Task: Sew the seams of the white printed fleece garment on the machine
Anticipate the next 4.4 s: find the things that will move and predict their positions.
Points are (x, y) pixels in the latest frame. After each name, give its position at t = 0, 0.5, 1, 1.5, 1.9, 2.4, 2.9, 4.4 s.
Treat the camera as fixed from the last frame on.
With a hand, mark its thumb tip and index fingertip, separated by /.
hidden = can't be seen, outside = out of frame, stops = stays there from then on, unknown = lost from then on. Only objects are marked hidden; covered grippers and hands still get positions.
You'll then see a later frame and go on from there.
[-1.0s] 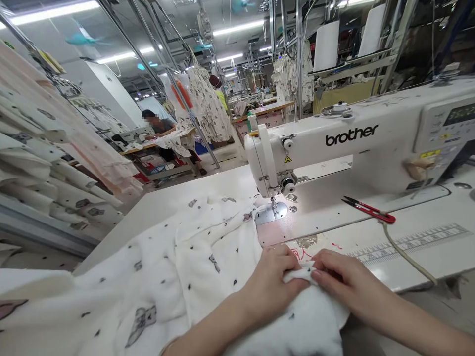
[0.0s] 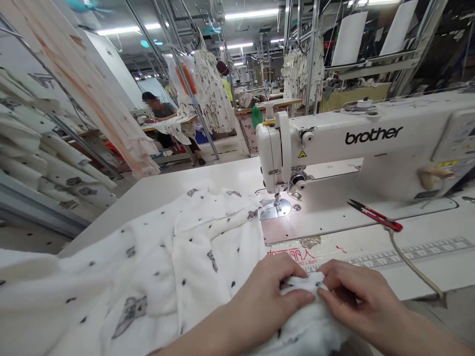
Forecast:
white printed fleece garment: (197, 272) (196, 270) (197, 269) (201, 250) (203, 241) (207, 222) (207, 216) (208, 209)
left hand: (309, 299)/(307, 290) (307, 293)/(302, 300) (301, 276)/(295, 278) (283, 230)/(280, 239) (277, 223)/(280, 226) (271, 211)/(275, 214) (268, 219)/(273, 217) (264, 221)/(272, 213)
right hand: (324, 290)/(335, 306) (326, 292)/(324, 281) (307, 270)/(310, 278) (290, 228)/(295, 236) (289, 221)/(288, 226) (286, 209)/(282, 212) (293, 215)/(282, 217) (293, 206)/(284, 211)

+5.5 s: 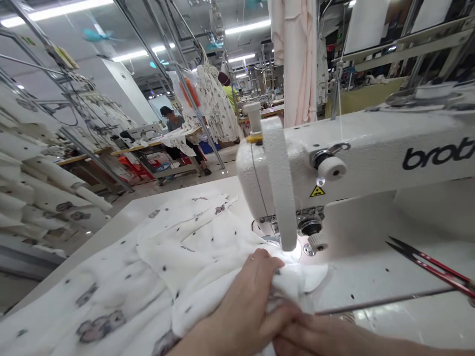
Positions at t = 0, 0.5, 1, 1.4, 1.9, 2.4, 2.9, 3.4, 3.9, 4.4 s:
white printed fleece garment: (182, 272) (195, 255) (184, 266) (184, 265) (185, 260) (186, 259) (187, 291) (178, 298) (182, 284) (189, 281)
left hand: (278, 293)/(284, 271) (275, 284)/(291, 275) (276, 287)/(287, 277) (274, 287)/(287, 278) (278, 281)/(284, 267) (266, 281)/(284, 257) (272, 275)/(288, 263) (272, 329)/(285, 329) (272, 310)/(285, 285) (284, 300)/(302, 282)

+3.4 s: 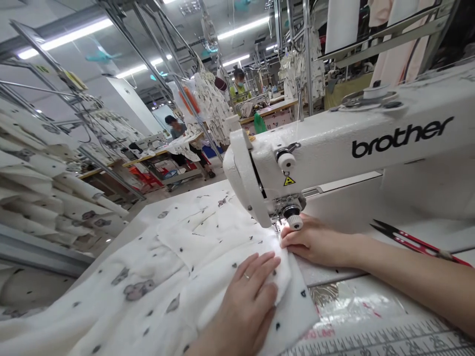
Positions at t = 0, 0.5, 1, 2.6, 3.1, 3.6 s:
white printed fleece garment: (189, 275) (192, 266) (197, 262) (199, 254) (196, 249) (193, 246)
left hand: (265, 297)/(276, 297) (267, 284)/(276, 264) (275, 275)/(290, 260) (287, 280)/(290, 288) unknown

